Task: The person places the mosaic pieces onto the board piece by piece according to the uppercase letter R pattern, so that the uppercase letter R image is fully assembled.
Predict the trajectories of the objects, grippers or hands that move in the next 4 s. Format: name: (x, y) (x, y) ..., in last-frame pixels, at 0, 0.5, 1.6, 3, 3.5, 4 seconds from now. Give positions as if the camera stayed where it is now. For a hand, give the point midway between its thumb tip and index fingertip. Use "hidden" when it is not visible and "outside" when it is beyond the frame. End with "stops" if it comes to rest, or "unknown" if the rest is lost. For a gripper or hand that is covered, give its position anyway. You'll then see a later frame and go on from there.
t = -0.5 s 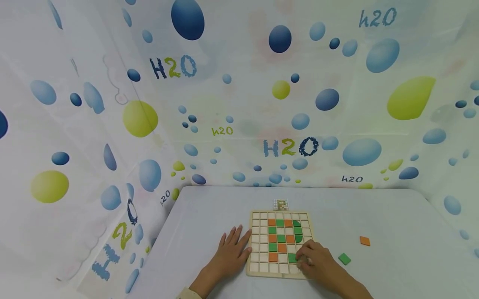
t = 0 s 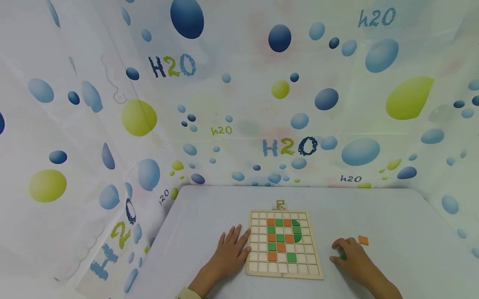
green square mosaic tile: (343, 256) (348, 260) (322, 264) (274, 265) stops
right hand: (326, 253) (336, 259) (312, 265) (265, 271) (265, 272) (301, 249)

